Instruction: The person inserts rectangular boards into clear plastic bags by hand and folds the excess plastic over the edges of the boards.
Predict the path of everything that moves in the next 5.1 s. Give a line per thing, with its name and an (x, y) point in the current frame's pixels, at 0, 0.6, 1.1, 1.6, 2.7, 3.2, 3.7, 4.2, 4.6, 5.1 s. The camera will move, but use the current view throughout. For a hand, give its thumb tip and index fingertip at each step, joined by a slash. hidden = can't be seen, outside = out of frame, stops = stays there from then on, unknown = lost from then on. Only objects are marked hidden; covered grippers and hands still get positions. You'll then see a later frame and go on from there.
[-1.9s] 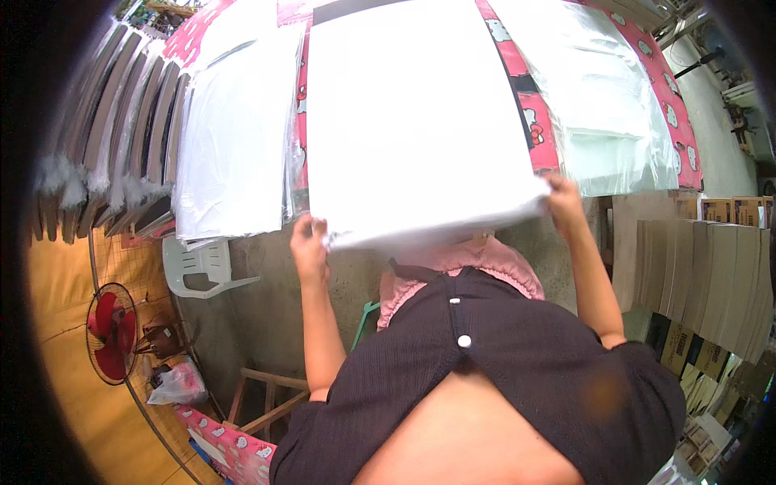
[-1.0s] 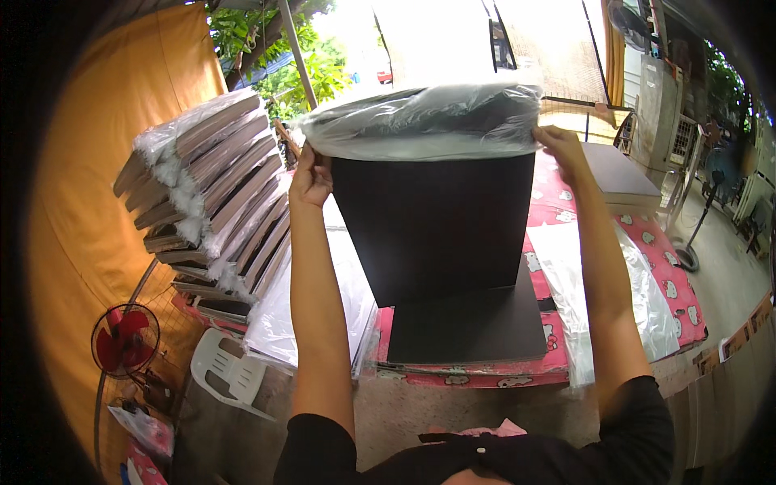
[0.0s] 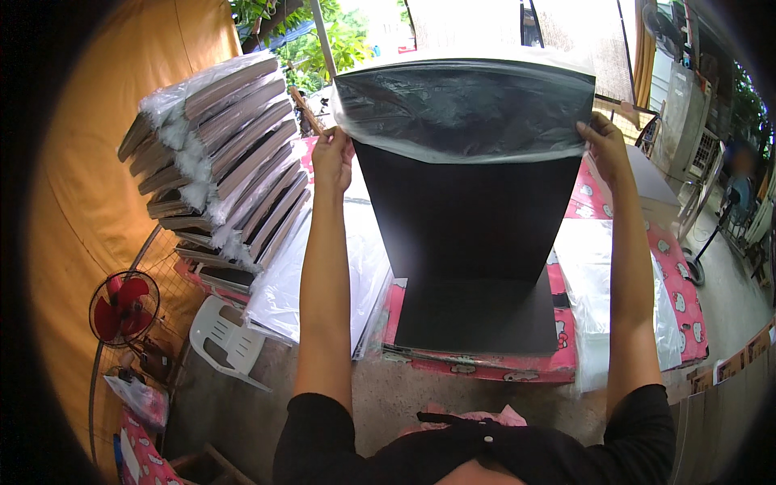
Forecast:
black and white rectangular board: (467, 176) (460, 180) (462, 221) (484, 329) (397, 357) (386, 346) (441, 337) (487, 347) (410, 294) (326, 279)
clear plastic bag: (463, 109) (457, 123) (460, 157) (489, 256) (376, 321) (371, 318) (439, 327) (488, 344) (411, 290) (330, 276)
left hand: (338, 126)/(339, 123) (351, 113)/(319, 93) (388, 173)/(343, 140) (415, 266)/(405, 252) (302, 407)/(294, 387) (299, 395)/(292, 378) (301, 404)/(298, 395) (417, 360)/(429, 367) (347, 322)/(343, 329) (274, 316)/(253, 330)
right hand: (579, 124)/(577, 113) (579, 133)/(573, 133) (563, 166)/(577, 156) (560, 284)/(569, 273) (468, 323)/(458, 311) (446, 315)/(438, 304) (502, 407)/(492, 385) (507, 472)/(505, 449) (450, 396)/(455, 380) (588, 353)/(600, 348)

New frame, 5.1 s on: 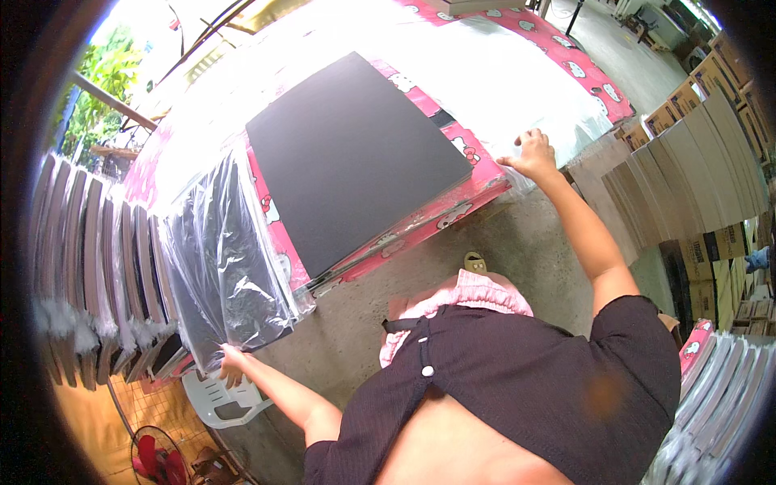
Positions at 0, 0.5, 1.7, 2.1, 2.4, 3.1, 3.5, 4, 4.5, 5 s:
clear plastic bag: (503, 85) (425, 152) (376, 186) (374, 210) (271, 348) (411, 259) (417, 259) (325, 320) (379, 306) (447, 260)
clear plastic bag: hidden hidden hidden (466, 157) (680, 131) (532, 83) stops
left hand: (218, 345)/(218, 373) (429, 164)/(434, 136) (297, 197)/(321, 188) (246, 254)/(246, 271) (202, 346)/(193, 341) (416, 236)/(413, 205) (372, 284)/(381, 277) (218, 321)/(230, 311) (263, 316)/(271, 293) (308, 286)/(313, 259)
right hand: (511, 155)/(520, 144) (474, 155)/(465, 128) (412, 135)/(411, 129) (516, 109)/(508, 115) (745, 155)/(742, 149) (458, 228)/(452, 213) (433, 223)/(432, 221) (451, 327)/(435, 316) (483, 268)/(468, 266) (521, 241)/(505, 234)

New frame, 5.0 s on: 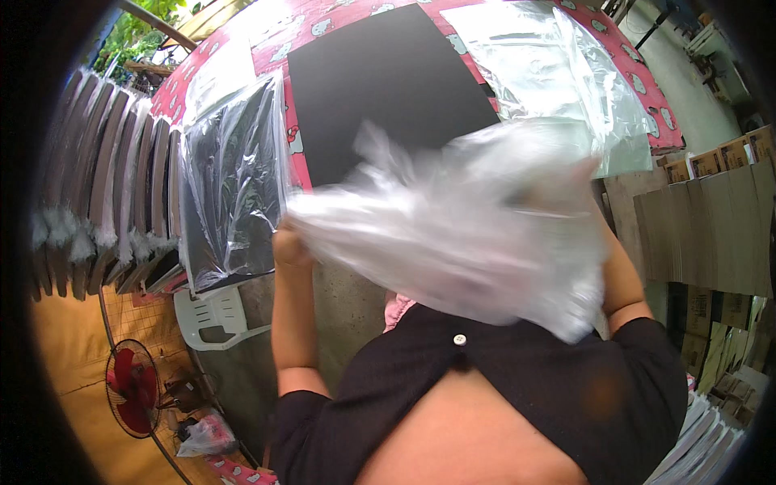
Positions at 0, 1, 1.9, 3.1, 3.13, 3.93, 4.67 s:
black and white rectangular board: (386, 85) (386, 85) (399, 130) (402, 170) (401, 168) outside outside
clear plastic bag: (461, 230) (404, 177) (416, 224) (440, 263) (439, 262) outside outside
left hand: (313, 225)/(324, 198) (315, 195)/(318, 197) (313, 240)/(310, 233) (350, 290)/(349, 280) (348, 288)/(347, 279) (154, 43)/(158, 41) (213, 62)/(206, 60)
right hand: (540, 229)/(526, 218) (501, 139)/(504, 135) (513, 179)/(506, 168) (531, 230)/(521, 216) (531, 228)/(521, 214) outside outside

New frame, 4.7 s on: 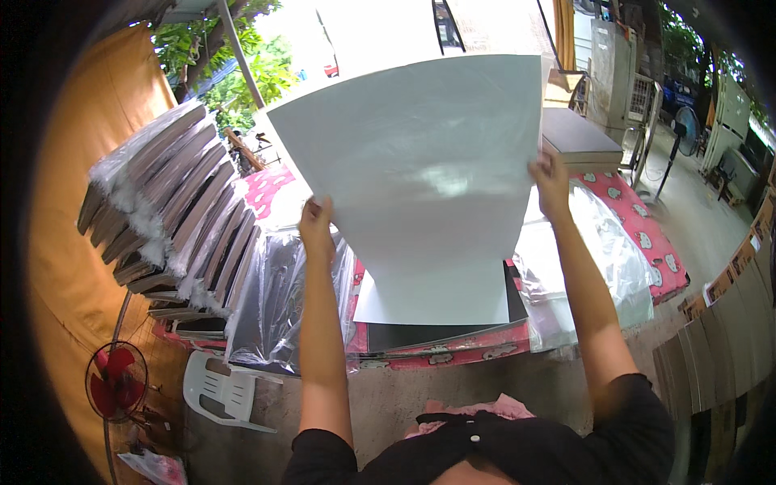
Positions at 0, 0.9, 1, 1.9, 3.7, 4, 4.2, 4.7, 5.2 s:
black and white rectangular board: (424, 164) (446, 313) (445, 314) (314, 284) (310, 422) stops
clear plastic bag: (418, 133) (446, 301) (445, 305) (315, 279) (306, 429) stops
left hand: (328, 200)/(321, 193) (359, 359)/(352, 339) (359, 379)/(352, 361) unknown
right hand: (532, 163)/(536, 149) (546, 348)/(539, 328) (547, 368)/(540, 350) (353, 344)/(355, 332) outside unknown

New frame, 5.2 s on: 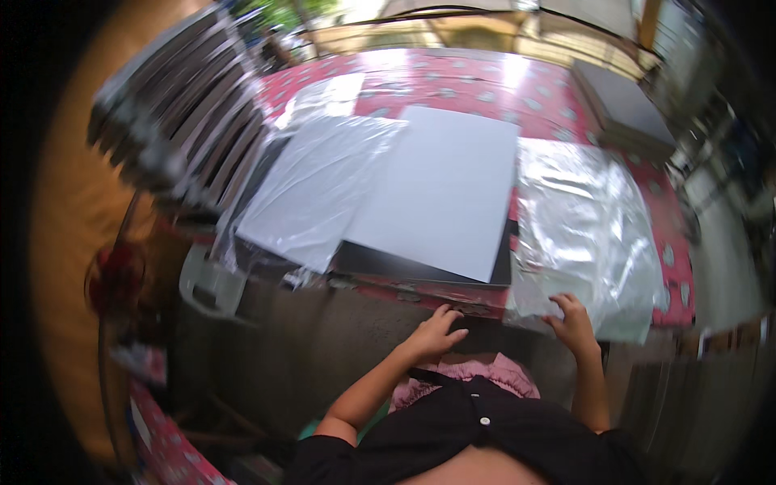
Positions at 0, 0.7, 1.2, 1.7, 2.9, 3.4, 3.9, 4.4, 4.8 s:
black and white rectangular board: (321, 188) (316, 186) (288, 195) (283, 204) stops
clear plastic bag: (324, 182) (318, 181) (286, 190) (285, 205) stops
clear plastic bag: (618, 224) (618, 224) (623, 233) (364, 261) (304, 260) (295, 317) (310, 365) (308, 365) (268, 393)
left hand: (464, 333)/(460, 316) (339, 235)/(334, 217) (332, 231)/(313, 216) (286, 246)/(294, 233) (248, 280)/(245, 271) (235, 365)/(226, 364) (273, 464)/(270, 448) (262, 460)/(253, 433) (216, 459)/(210, 421)
right hand: (546, 316)/(554, 296) (594, 305)/(612, 290) (628, 290)/(630, 293) (433, 264)/(448, 237) (250, 233)/(266, 226) (297, 251)/(281, 253) (293, 327)/(284, 327) (274, 295)/(273, 292) (333, 337)/(332, 329)

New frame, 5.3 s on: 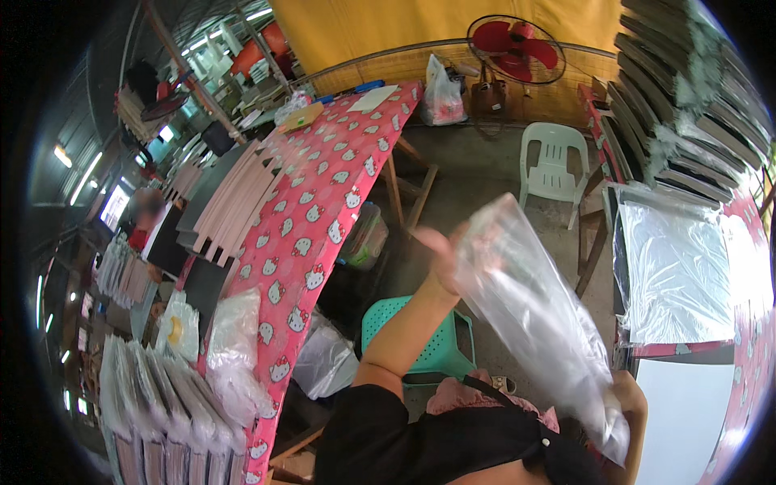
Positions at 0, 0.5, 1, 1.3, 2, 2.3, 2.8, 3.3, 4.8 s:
black and white rectangular board: (681, 418) (681, 418) (681, 418) (681, 418) (683, 416) (678, 417) (669, 423) hidden (660, 436)
clear plastic bag: (540, 315) (608, 326) (616, 437) (615, 437) (590, 435) (595, 429) (580, 435) hidden (679, 425)
left hand: (464, 245)/(521, 239) (562, 215)/(591, 245) (653, 358)/(653, 361) (639, 378)/(636, 369) (610, 357)/(612, 351) (620, 353)/(625, 340) (593, 358)/(598, 354) unknown
right hand: (599, 394)/(600, 386) (612, 432)/(614, 415) outside outside outside outside outside unknown

